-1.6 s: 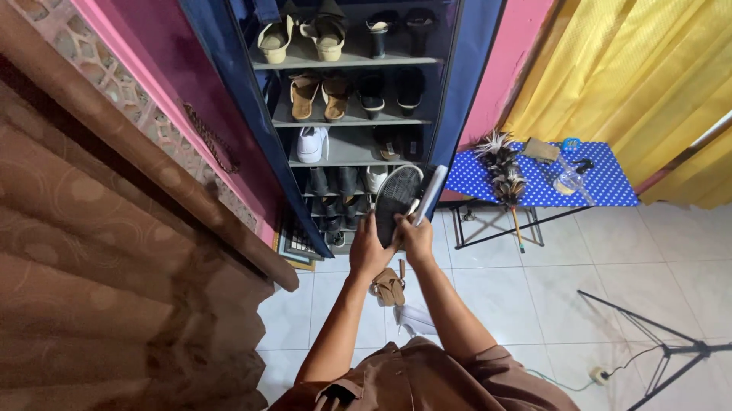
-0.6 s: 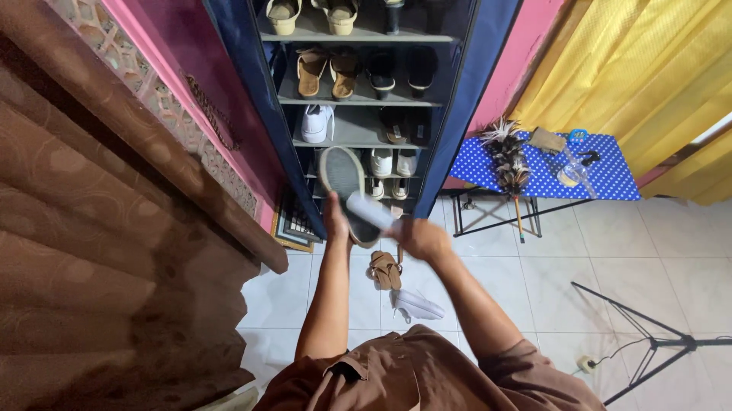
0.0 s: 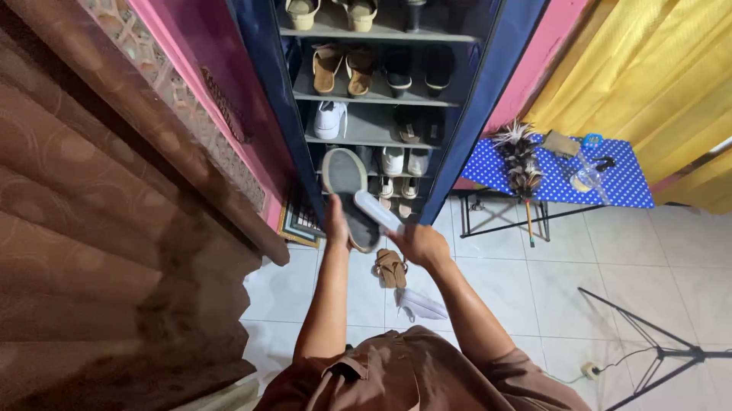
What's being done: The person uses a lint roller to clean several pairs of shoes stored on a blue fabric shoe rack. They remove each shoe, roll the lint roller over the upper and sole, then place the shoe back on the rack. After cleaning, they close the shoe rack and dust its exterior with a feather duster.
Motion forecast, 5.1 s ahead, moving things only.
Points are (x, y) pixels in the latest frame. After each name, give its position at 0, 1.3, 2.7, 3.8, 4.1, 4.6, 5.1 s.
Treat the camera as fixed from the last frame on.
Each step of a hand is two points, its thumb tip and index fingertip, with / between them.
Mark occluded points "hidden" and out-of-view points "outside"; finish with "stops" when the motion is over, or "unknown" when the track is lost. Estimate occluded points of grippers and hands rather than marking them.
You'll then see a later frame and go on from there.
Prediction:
white cleaning brush: (379, 213) (334, 288) (350, 241) (390, 277) (388, 276) (389, 270) (379, 235)
black sneaker with white trim: (350, 199) (347, 258) (367, 228) (361, 229) stops
tan strappy heeled sandal: (387, 268) (387, 268) (387, 268) (378, 275) (375, 276) (371, 260) (352, 229)
left hand: (332, 197)/(338, 190) (347, 287)/(361, 291) (377, 277)/(374, 274) (384, 287)/(382, 289) (379, 289)/(376, 288) (379, 281)/(379, 283) (356, 263)/(350, 257)
right hand: (387, 235)/(406, 241) (354, 298)/(358, 277) (365, 233)/(368, 226) (385, 289)/(393, 288) (384, 284)/(392, 283) (384, 286)/(394, 282) (384, 254)/(395, 238)

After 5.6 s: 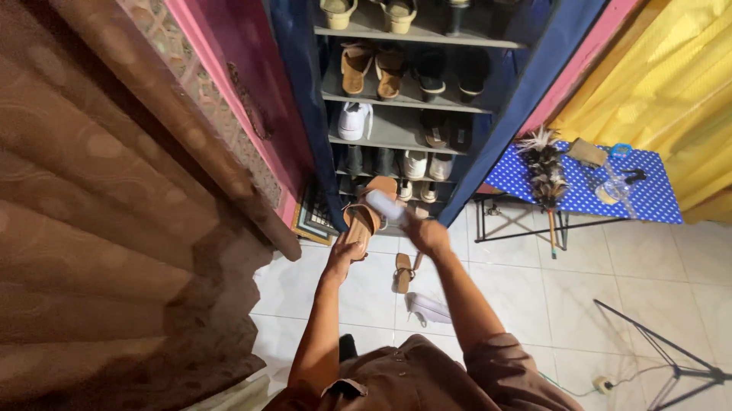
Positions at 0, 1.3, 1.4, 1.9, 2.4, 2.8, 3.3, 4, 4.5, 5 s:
white cleaning brush: (389, 209) (397, 169) (398, 170) (396, 175) (430, 173) (450, 164) (428, 168) (405, 181) (420, 176) (434, 170)
tan strappy heeled sandal: (367, 216) (364, 179) (369, 182) (390, 182) (388, 190) (403, 173) (397, 188) (390, 188) (393, 190) (398, 190)
left hand: (361, 242)/(360, 230) (352, 210)/(356, 196) (356, 210)/(358, 199) (371, 215)/(370, 197) (364, 209)/(365, 198) (389, 208)/(388, 187) (375, 208)/(374, 197) (373, 208)/(372, 196) (381, 197)/(378, 187) (378, 212)/(376, 203)
right hand: (397, 228)/(404, 208) (400, 200)/(409, 177) (408, 194)/(423, 172) (405, 198)/(416, 176) (424, 190)/(437, 193) (412, 174)/(414, 177) (418, 188)/(434, 195) (417, 197)/(436, 200) (424, 197)/(437, 207) (435, 190)/(450, 201)

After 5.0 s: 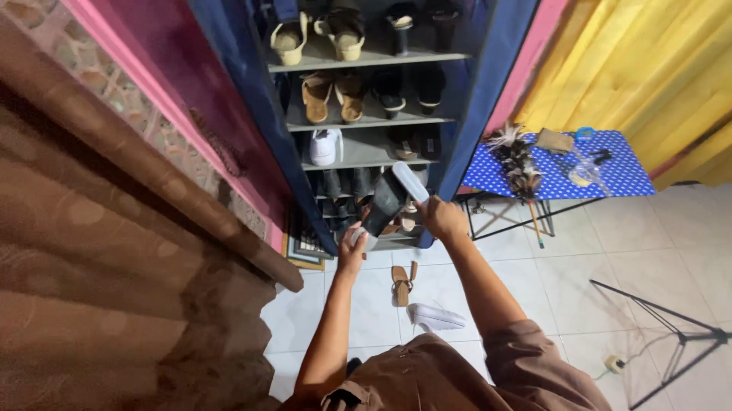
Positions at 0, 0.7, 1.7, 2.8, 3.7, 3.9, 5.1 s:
white cleaning brush: (412, 184) (402, 193) (389, 218) (407, 255) (396, 241) (390, 229) (383, 245)
tan strappy heeled sandal: (381, 208) (379, 217) (346, 215) (392, 256) (392, 233) stops
left hand: (365, 234)/(362, 224) (370, 236)/(357, 221) (334, 237)/(347, 235) (395, 278)/(400, 275) (390, 266)/(393, 265) (391, 262)/(394, 261) (401, 275)/(403, 278)
right hand: (417, 203)/(433, 210) (405, 208)/(423, 214) (387, 238)/(405, 248) (397, 281)/(405, 281) (393, 253)/(400, 248) (390, 242)/(396, 237) (390, 253)/(388, 239)

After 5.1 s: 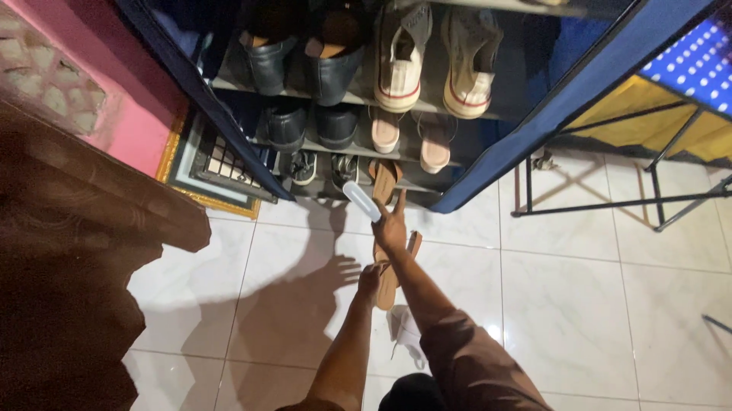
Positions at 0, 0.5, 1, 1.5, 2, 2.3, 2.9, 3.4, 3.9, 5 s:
white cleaning brush: (363, 202) (361, 191) (357, 171) (386, 260) (373, 294) (345, 306) hidden hidden hidden hidden
tan strappy heeled sandal: (384, 183) (383, 177) (381, 161) (376, 175) (376, 175) hidden hidden hidden hidden hidden
tan strappy heeled sandal: (385, 280) (383, 270) (383, 258) (382, 267) (368, 291) (303, 311) hidden hidden hidden hidden
left hand: (382, 256)/(384, 260) (394, 263)/(391, 258) (401, 286)/(395, 272) (386, 280)/(379, 273) (360, 286)/(369, 295) (289, 296)/(331, 295) unknown
right hand: (373, 218)/(374, 194) (363, 208)/(369, 184) (365, 190)/(369, 162) (385, 277)/(389, 273) (361, 312)/(376, 310) (336, 373)/(343, 331) unknown

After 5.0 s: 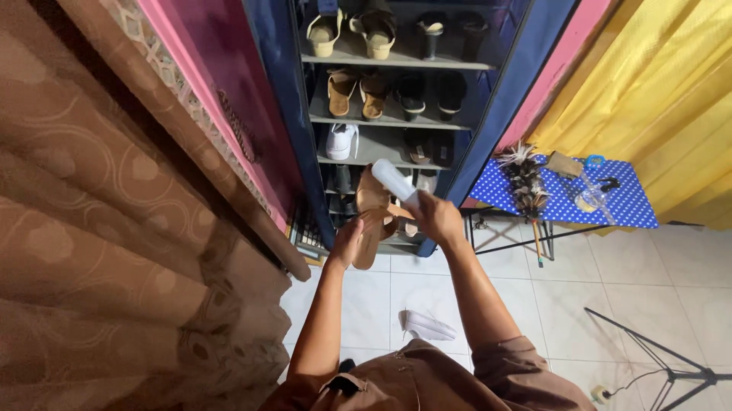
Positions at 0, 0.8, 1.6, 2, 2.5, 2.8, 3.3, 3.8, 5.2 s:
white cleaning brush: (396, 184) (440, 173) (407, 182) (376, 192) (379, 185) (377, 191) (381, 203) (433, 222) (436, 213)
tan strappy heeled sandal: (371, 217) (391, 202) (374, 202) (377, 194) (374, 193) (377, 192) (381, 199) (428, 225) (406, 221)
left hand: (361, 218)/(371, 217) (383, 237)/(362, 201) (362, 217)/(364, 213) (363, 216)/(363, 214) (358, 215)/(359, 214) (361, 212)/(363, 213) (365, 217)/(370, 219) (417, 245)/(416, 246) (399, 243)/(396, 239)
right hand: (406, 200)/(422, 199) (406, 190)/(410, 183) (397, 206)/(415, 209) (386, 207)/(406, 204) (387, 206)/(405, 207) (389, 205)/(408, 207) (395, 215)/(412, 216) (447, 237)/(461, 238) (430, 235)/(445, 241)

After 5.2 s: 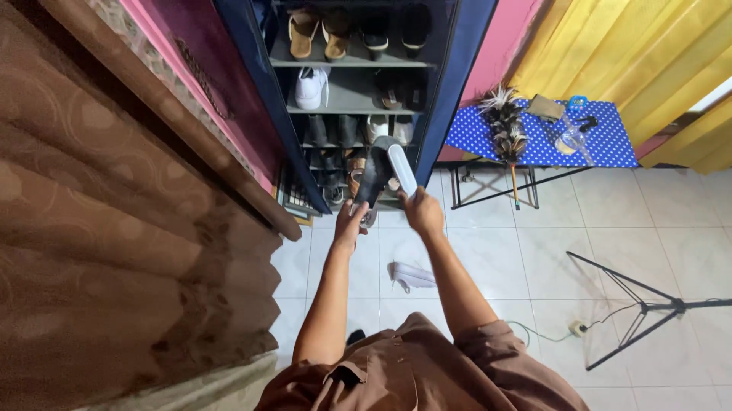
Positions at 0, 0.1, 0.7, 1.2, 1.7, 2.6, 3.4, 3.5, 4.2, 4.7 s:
white cleaning brush: (403, 170) (392, 172) (408, 205) (401, 230) (403, 214) (415, 264) (423, 219) (423, 209) (470, 143) (354, 99)
tan strappy heeled sandal: (373, 180) (371, 180) (386, 211) (388, 231) (392, 212) (385, 197) (385, 197) (385, 197) hidden hidden
white lace-up sneaker: (413, 275) (413, 275) (413, 275) (413, 275) (413, 275) (405, 280) (401, 229) (399, 219) (394, 174) (298, 104)
left hand: (365, 203)/(364, 200) (371, 200)/(367, 199) (375, 223)/(379, 216) (389, 238)/(392, 239) (388, 223)/(389, 222) (395, 264)/(390, 268) (382, 217)/(375, 222) (379, 208)/(377, 212) (358, 171)/(352, 169) (287, 123)/(277, 117)
right hand: (397, 193)/(413, 199) (383, 194)/(394, 201) (392, 216)/(388, 217) (391, 243)/(391, 242) (391, 222)/(392, 221) (411, 273)/(414, 271) (416, 228)/(417, 232) (417, 218)/(419, 220) (448, 149)/(448, 154) (353, 124)/(370, 99)

